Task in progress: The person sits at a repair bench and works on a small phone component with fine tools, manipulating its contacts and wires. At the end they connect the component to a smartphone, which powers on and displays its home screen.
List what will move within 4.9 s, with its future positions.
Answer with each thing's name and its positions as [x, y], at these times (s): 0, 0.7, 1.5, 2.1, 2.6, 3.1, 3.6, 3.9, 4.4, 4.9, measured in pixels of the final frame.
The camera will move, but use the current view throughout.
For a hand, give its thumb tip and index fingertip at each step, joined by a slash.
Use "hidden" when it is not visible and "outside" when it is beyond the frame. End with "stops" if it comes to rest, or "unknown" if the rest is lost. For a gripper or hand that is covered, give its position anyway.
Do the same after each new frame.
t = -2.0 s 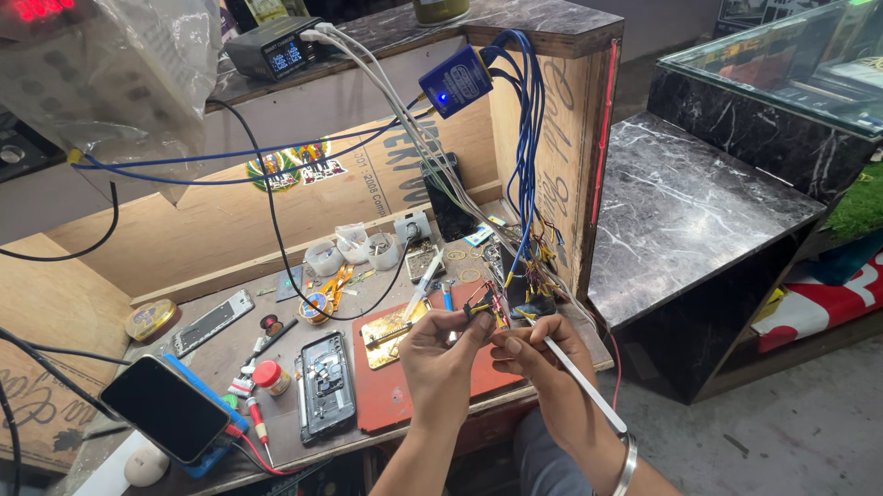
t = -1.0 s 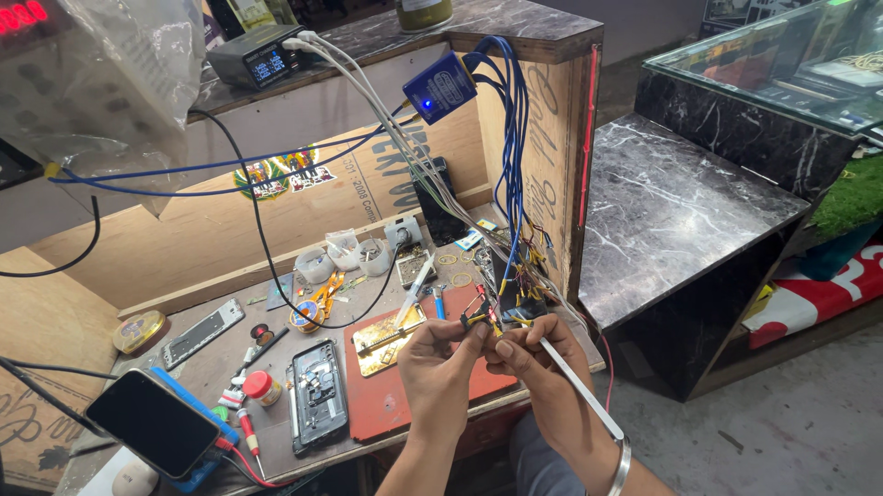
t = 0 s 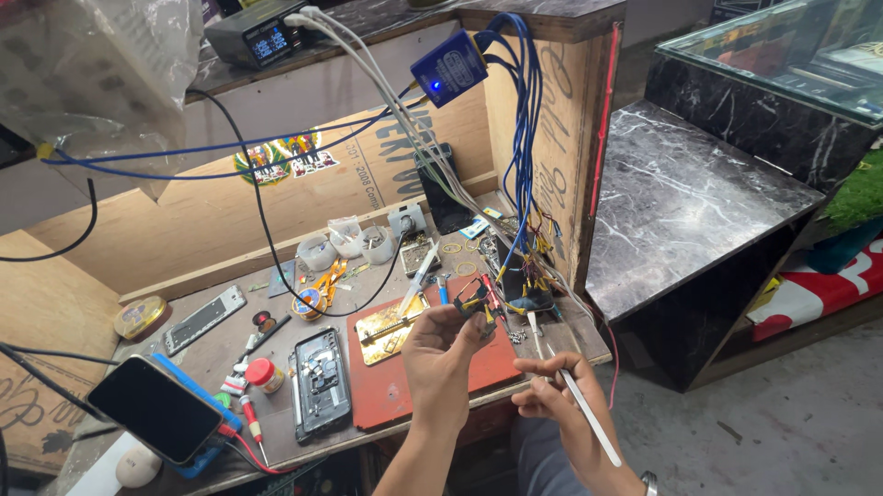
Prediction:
small black phone circuit board: [472, 311] [456, 304] [440, 294] [457, 288] [457, 288] [465, 293] [476, 300] [476, 301] [479, 302] [480, 293]
long silver tweezers: [586, 411] [578, 419] [543, 376] [485, 343] [470, 331] [483, 348] stops
blue power lead with yellow connectors: [505, 265] [487, 265] [480, 262] [488, 256] [483, 257] [489, 270] [498, 266] [495, 263] [496, 264] [496, 253]
left hand: [476, 318]/[467, 312] [459, 313]/[453, 310] [443, 302]/[435, 296] [460, 297]/[452, 284] [458, 299]/[450, 283] [468, 308]/[458, 287] [464, 304]/[468, 293] [467, 301]/[468, 300] [479, 308]/[475, 304] [480, 297]/[472, 298]
right hand: [543, 382]/[548, 367] [528, 391]/[534, 379] [512, 370]/[521, 415] [486, 359]/[510, 377] [461, 338]/[487, 336] [488, 308]/[500, 285] [491, 318]/[498, 295] [494, 315]/[499, 296] [500, 311]/[500, 292] [502, 302]/[506, 284]

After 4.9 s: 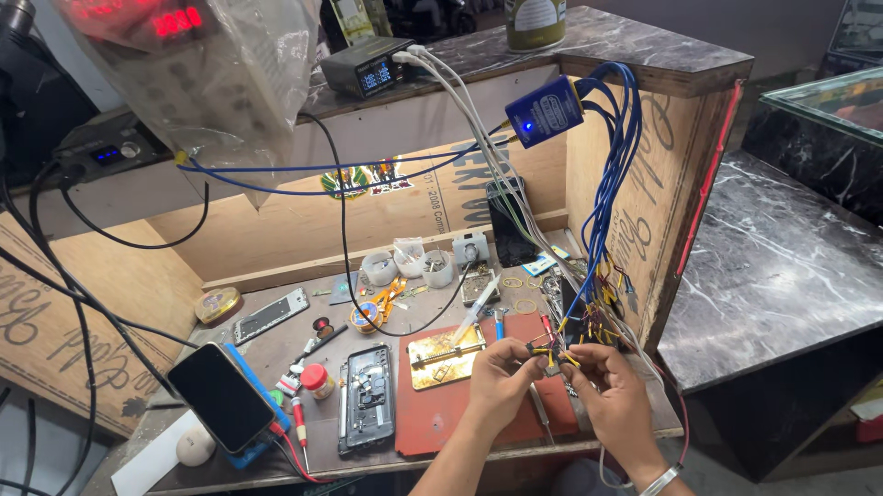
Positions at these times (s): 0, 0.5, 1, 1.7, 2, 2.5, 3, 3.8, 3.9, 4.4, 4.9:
right hand: [567, 370]/[574, 351] [567, 370]/[572, 349] [568, 374]/[572, 357] [569, 374]/[569, 357] [569, 373]/[566, 361] [570, 374]/[566, 361] [566, 379]/[563, 364] stops

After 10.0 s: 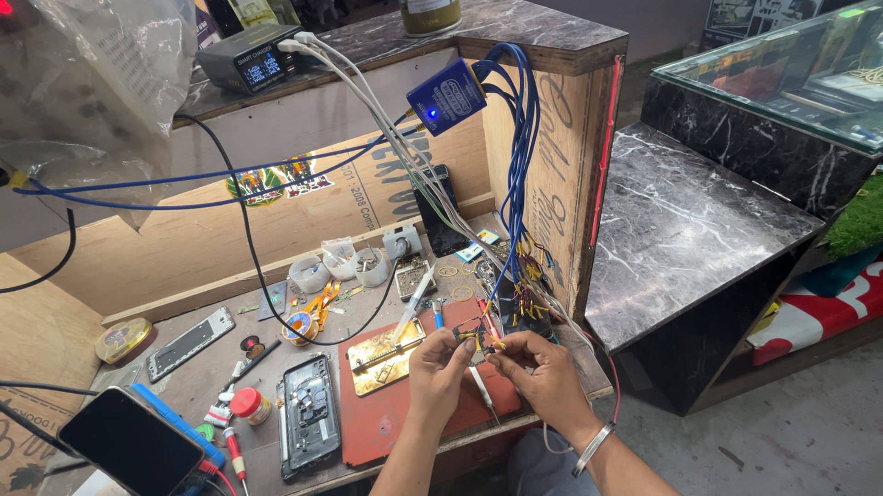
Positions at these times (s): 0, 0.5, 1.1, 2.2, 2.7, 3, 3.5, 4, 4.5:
right hand: [493, 361]/[497, 351] [493, 361]/[496, 350] [490, 364]/[494, 347] [483, 385]/[471, 358] [486, 379]/[483, 360] [489, 370]/[490, 354] stops

